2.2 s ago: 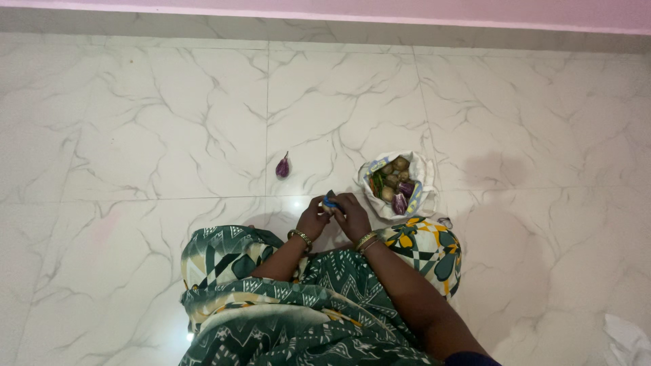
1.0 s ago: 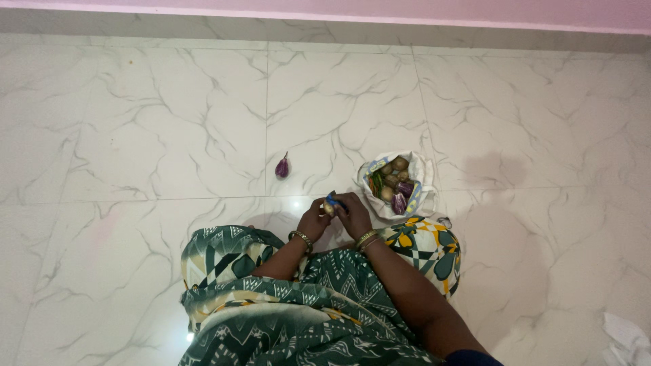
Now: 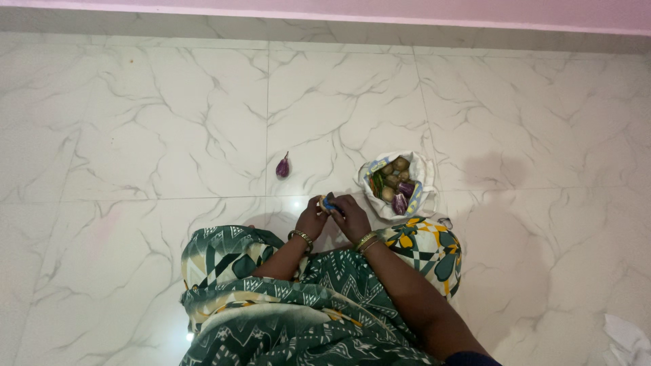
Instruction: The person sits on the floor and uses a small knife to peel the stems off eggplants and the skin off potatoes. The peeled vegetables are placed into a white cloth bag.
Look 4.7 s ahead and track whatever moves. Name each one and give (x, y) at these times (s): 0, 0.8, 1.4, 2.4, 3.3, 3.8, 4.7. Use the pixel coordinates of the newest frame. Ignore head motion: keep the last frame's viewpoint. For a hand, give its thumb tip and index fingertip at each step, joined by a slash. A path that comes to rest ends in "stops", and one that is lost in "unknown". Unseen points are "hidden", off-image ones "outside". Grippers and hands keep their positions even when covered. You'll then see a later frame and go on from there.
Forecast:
left hand: (327, 211)/(319, 196) (333, 212)/(323, 197) (327, 211)/(319, 197) (329, 214)/(325, 195) (322, 210)/(317, 194) (326, 214)/(324, 200) (327, 215)/(328, 206)
right hand: (332, 211)/(332, 201) (339, 207)/(340, 201) (334, 212)/(335, 201) (345, 204)/(342, 200) (335, 212)/(334, 202) (339, 208)/(338, 200) (341, 206)/(342, 200)

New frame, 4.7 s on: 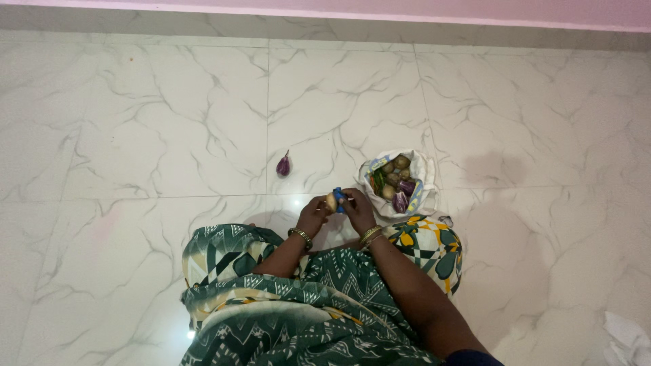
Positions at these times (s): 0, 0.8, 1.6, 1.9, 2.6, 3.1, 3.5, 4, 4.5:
small potato: (332, 201) (327, 198) (325, 190) (326, 192) (330, 197) (323, 193) (336, 197) (325, 189) (337, 196)
left hand: (327, 208)/(327, 200) (329, 207)/(324, 193) (328, 200)/(319, 186) (332, 204)/(322, 190) (332, 205)/(326, 192) (328, 199)/(321, 188) (338, 207)/(332, 193) (331, 196)/(320, 185) (340, 206)/(333, 193)

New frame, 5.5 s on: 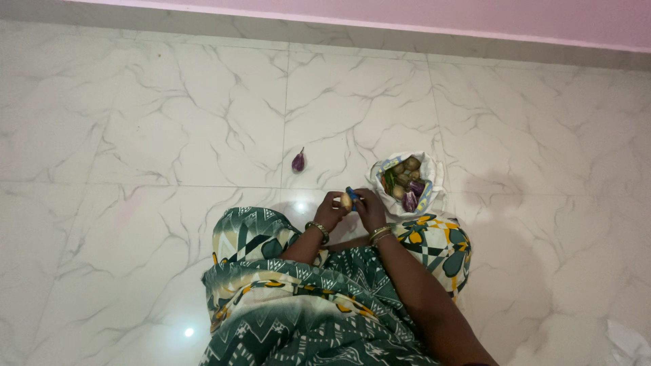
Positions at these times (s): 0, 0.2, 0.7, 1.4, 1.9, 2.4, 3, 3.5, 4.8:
small potato: (346, 201) (344, 199) (333, 199) (341, 196) (340, 199) (340, 203) (323, 194) (334, 202) (336, 198)
blue peeler: (352, 196) (352, 200) (340, 197) (348, 197) (338, 202) (347, 207) (334, 206) (342, 199) (344, 197)
left hand: (347, 210)/(342, 196) (346, 206)/(339, 193) (342, 205)/(334, 194) (341, 204)/(336, 191) (339, 210)/(330, 198) (339, 213)/(336, 198) (327, 201)/(317, 190) (335, 211)/(331, 197) (336, 205)/(333, 197)
right hand: (356, 201)/(355, 193) (354, 201)/(354, 196) (344, 206)/(342, 196) (350, 197)/(349, 194) (342, 209)/(341, 199) (349, 201)/(346, 197) (336, 209)/(336, 199) (345, 201)/(344, 193) (347, 201)/(346, 192)

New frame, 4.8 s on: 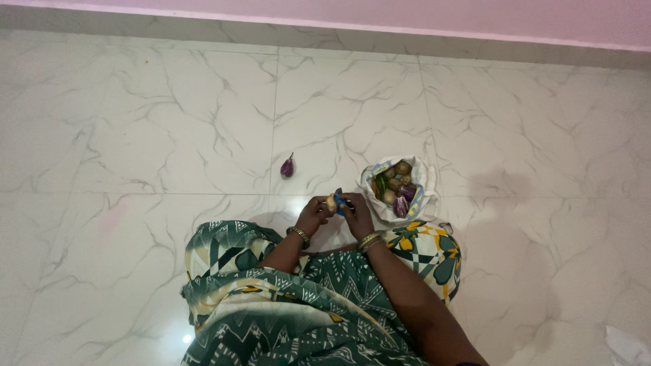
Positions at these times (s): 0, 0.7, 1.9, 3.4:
blue peeler: (340, 201) (330, 206) (327, 207) (340, 206)
right hand: (342, 205)/(341, 196) (333, 214)/(333, 203) (334, 217)/(328, 207) (343, 205)/(341, 199)

